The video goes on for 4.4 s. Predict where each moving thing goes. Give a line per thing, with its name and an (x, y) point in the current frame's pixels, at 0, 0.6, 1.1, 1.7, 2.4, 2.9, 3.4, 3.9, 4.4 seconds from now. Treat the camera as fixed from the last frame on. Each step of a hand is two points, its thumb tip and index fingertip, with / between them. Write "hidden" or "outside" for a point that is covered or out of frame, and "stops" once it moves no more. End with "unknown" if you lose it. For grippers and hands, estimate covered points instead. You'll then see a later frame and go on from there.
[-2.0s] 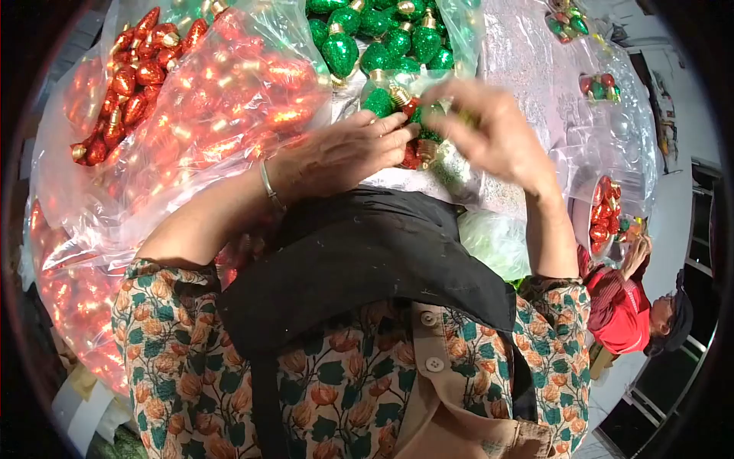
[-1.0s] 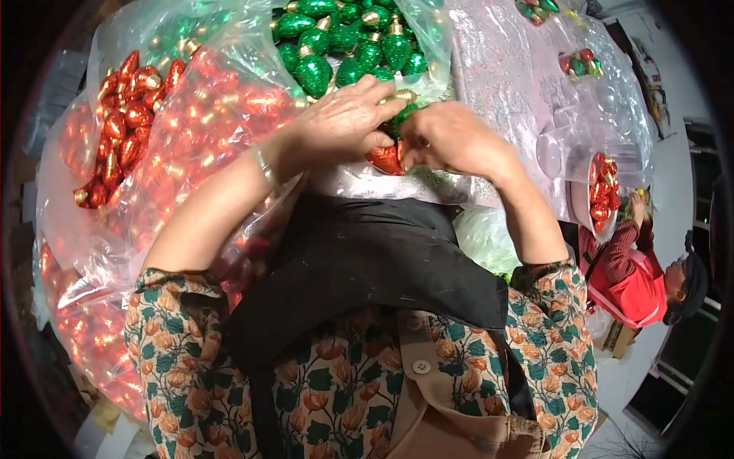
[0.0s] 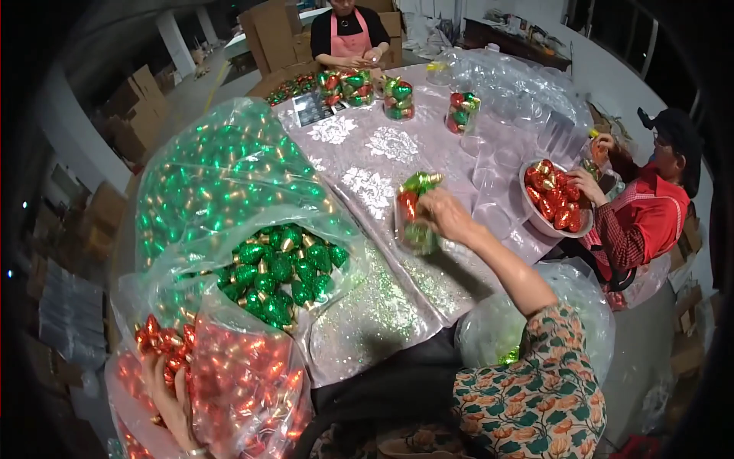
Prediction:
clear plastic tub of ornaments: (419, 215) (419, 113) stops
clear plastic tub: (494, 187) (494, 187) (394, 288) (354, 320) (354, 320) (354, 320) (357, 322) (347, 336) (354, 339)
lime glitter bulb ornament: (421, 182) (418, 91) hidden hidden hidden hidden hidden hidden hidden
red glitter bulb ornament: hidden hidden hidden (156, 363) (205, 346) (262, 323) (335, 331) (344, 351) (344, 351)
green glitter bulb ornament: hidden hidden hidden hidden hidden (219, 279) (350, 309) (344, 317) (342, 323)
lime glitter bulb ornament: hidden hidden hidden hidden hidden (528, 295) (373, 306) (348, 321) (348, 321)
left hand: (175, 372)/(161, 359) (194, 414)/(193, 409) (198, 415)/(188, 398) (151, 358)/(149, 351) (260, 305)/(272, 290) (248, 293)/(222, 276) (356, 329)/(345, 298) (329, 344)/(324, 329) (333, 367)/(335, 346)
right hand: (420, 217)/(425, 209) (468, 157)/(475, 147) (445, 257)/(443, 250) (421, 299)/(420, 285) (523, 328)/(523, 321) (518, 303)/(531, 285) (369, 299)/(365, 284) (401, 301)/(402, 296) (354, 314)/(352, 309)

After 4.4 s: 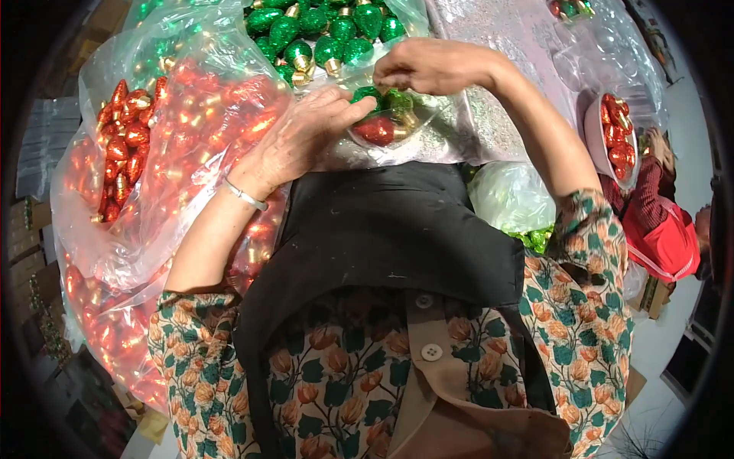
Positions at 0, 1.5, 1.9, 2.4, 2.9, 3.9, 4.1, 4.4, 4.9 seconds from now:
clear plastic tub: (384, 117) (400, 138) (361, 108) stops
red glitter bulb ornament: (374, 130) (396, 149) (366, 123) stops
green glitter bulb ornament: (367, 98) (345, 102) stops
red glitter bulb ornament: hidden hidden hidden hidden hidden (142, 102) (343, 77) (376, 71) (367, 83)
green glitter bulb ornament: hidden hidden hidden hidden hidden outside (442, 33) (437, 70) (404, 83)
lime glitter bulb ornament: hidden hidden hidden hidden hidden (412, 10) (489, 82) (482, 111) (444, 80)
left hand: (341, 146)/(358, 114) (334, 139)/(356, 131) (288, 111)/(316, 94) (149, 76)/(157, 55) (139, 195)/(130, 185) (144, 129)/(129, 95) (302, 84)/(311, 42) (358, 78)/(367, 58) (357, 63)/(366, 34)
right hand: (397, 86)/(394, 81) (398, 137)/(390, 133) (457, 100)/(445, 86) (515, 243)/(517, 241) (532, 207)/(534, 214) outside (481, 35)/(473, 24) (469, 74)/(464, 60) (421, 84)/(425, 62)

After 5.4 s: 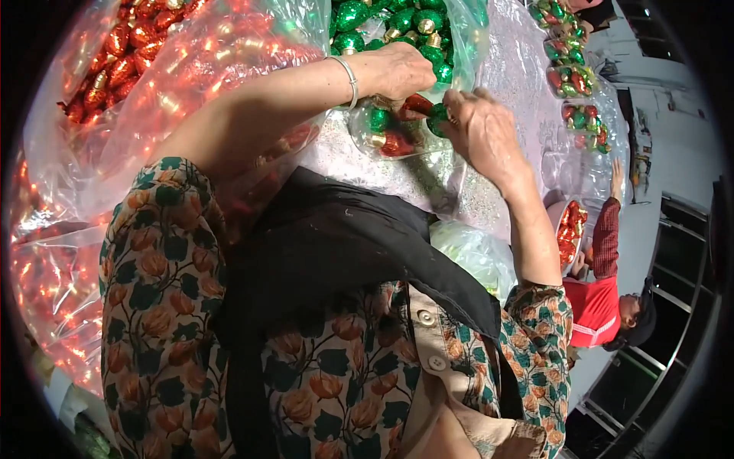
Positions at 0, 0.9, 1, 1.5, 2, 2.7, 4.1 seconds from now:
clear plastic tub: (388, 126) (390, 131) (392, 130) (392, 135) (397, 136) stops
green glitter bulb ornament: (440, 119) (410, 136) (424, 125) (399, 148) (407, 150) stops
lime glitter bulb ornament: hidden hidden hidden hidden (454, 126) (398, 120) (395, 138)
left hand: (397, 100)/(405, 84) (413, 93)/(415, 87) (412, 92)/(414, 87) (420, 100)/(421, 95) (418, 88)/(416, 82) (402, 83)/(407, 78) (422, 96)/(413, 94)
right hand: (448, 127)/(458, 109) (432, 138)/(410, 121) (441, 129)/(422, 111) (422, 141)/(423, 136) (449, 98)/(448, 75) (410, 146)/(414, 129) (393, 144)/(407, 129)

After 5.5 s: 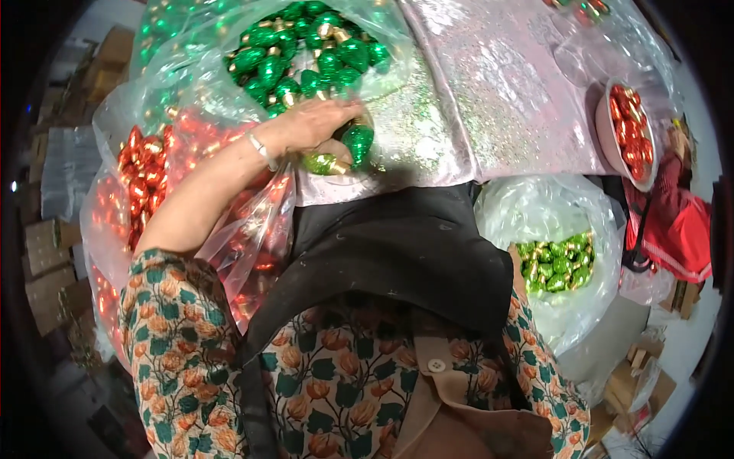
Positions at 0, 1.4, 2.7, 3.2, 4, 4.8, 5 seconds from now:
clear plastic tub: (338, 143) (387, 116) (357, 138) (366, 138) (365, 128) (377, 131) (380, 126)
green glitter bulb ornament: hidden hidden (315, 109) (249, 144) (282, 130) (271, 111) (271, 111)
lime glitter bulb ornament: hidden hidden (373, 76) (370, 89) (365, 107) (374, 105) (376, 105)
left hand: (349, 157)/(370, 112) (159, 172)/(153, 158) (362, 176)/(359, 141) (350, 187)/(357, 155) (359, 171)/(350, 140) (346, 159)/(348, 131) (361, 158)/(365, 127)
right hand: (496, 253)/(506, 236) (541, 269)/(538, 260) (339, 95)/(337, 57) (334, 128)/(319, 104) (298, 78)/(311, 65) (344, 98)/(357, 79) (381, 110)/(380, 84)

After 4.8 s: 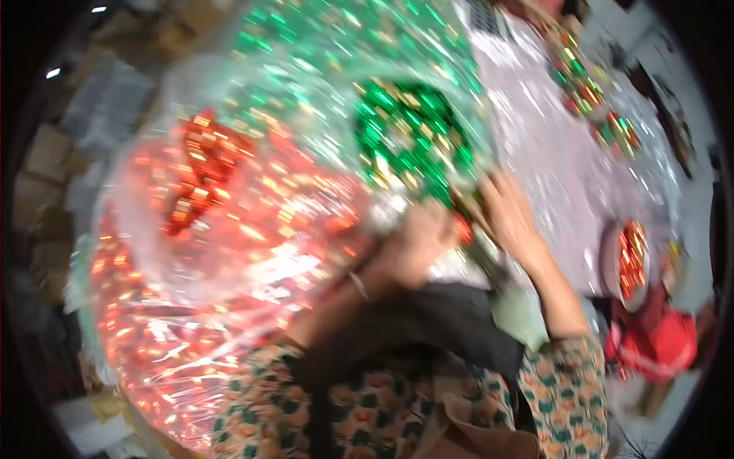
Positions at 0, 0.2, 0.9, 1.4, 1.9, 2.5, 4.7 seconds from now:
clear plastic tub: (450, 220) (455, 217) (452, 194) (454, 199) (494, 206) (571, 91) (569, 73)
red glitter bulb ornament: (460, 227) (471, 235) (466, 214) (450, 222) (511, 221) hidden hidden
green glitter bulb ornament: (436, 195) (436, 195) (436, 195) (494, 200) (548, 207) (585, 81) hidden
lime glitter bulb ornament: (483, 211) (485, 211) (463, 180) (467, 189) (533, 200) (588, 84) hidden
left hand: (442, 244)/(451, 221) (453, 247)/(467, 224) (450, 234)/(458, 206) (453, 241)/(459, 202) (458, 225)/(470, 186) (212, 188)/(205, 185) (400, 151)/(418, 143)
right hand: (466, 196)/(479, 184) (486, 217)/(494, 196) (477, 195)/(479, 189) (465, 249)/(464, 215) (516, 244)/(525, 237) (582, 100)/(591, 93) (511, 345)/(518, 341)

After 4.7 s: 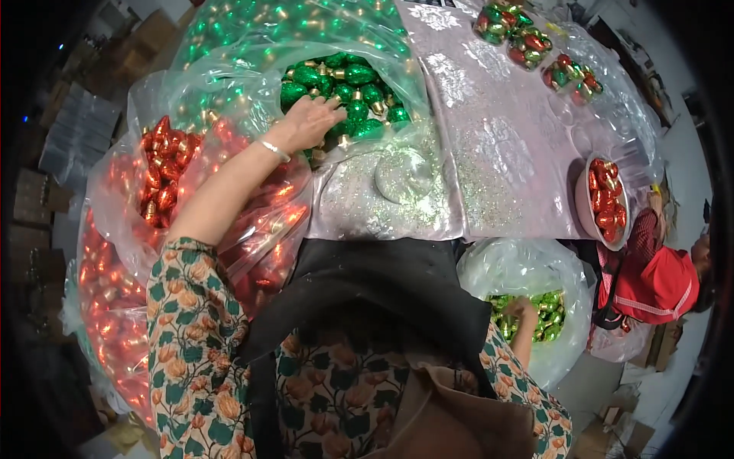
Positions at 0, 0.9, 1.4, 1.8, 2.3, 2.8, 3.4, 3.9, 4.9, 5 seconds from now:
clear plastic tub: (404, 176) (404, 176) (418, 172) (402, 185) (361, 188) (373, 188) (377, 184) stops
lime glitter bulb ornament: hidden (400, 182) (400, 182) (400, 182) (400, 182) (367, 169) (372, 176) (367, 168) hidden hidden
red glitter bulb ornament: hidden hidden (413, 144) (384, 164) (351, 188) stops
green glitter bulb ornament: hidden hidden (436, 134) (402, 178) (364, 194) stops
left hand: (326, 122)/(342, 111) (357, 130)/(359, 122) (431, 146)/(428, 113) (378, 192)/(386, 180) (332, 191)/(334, 181) (342, 181)/(347, 174) (347, 180)/(355, 170) (343, 180)/(355, 157) (352, 182)/(360, 147) (355, 181)/(361, 147)
right hand: (501, 308)/(508, 304) (412, 170)/(426, 152) (433, 184)/(436, 172) (425, 188)/(425, 179) (391, 192)/(397, 187) (391, 186)/(397, 179) (393, 185)/(387, 176) (384, 182)/(382, 179) (356, 187)/(353, 175) (360, 185)/(360, 174)

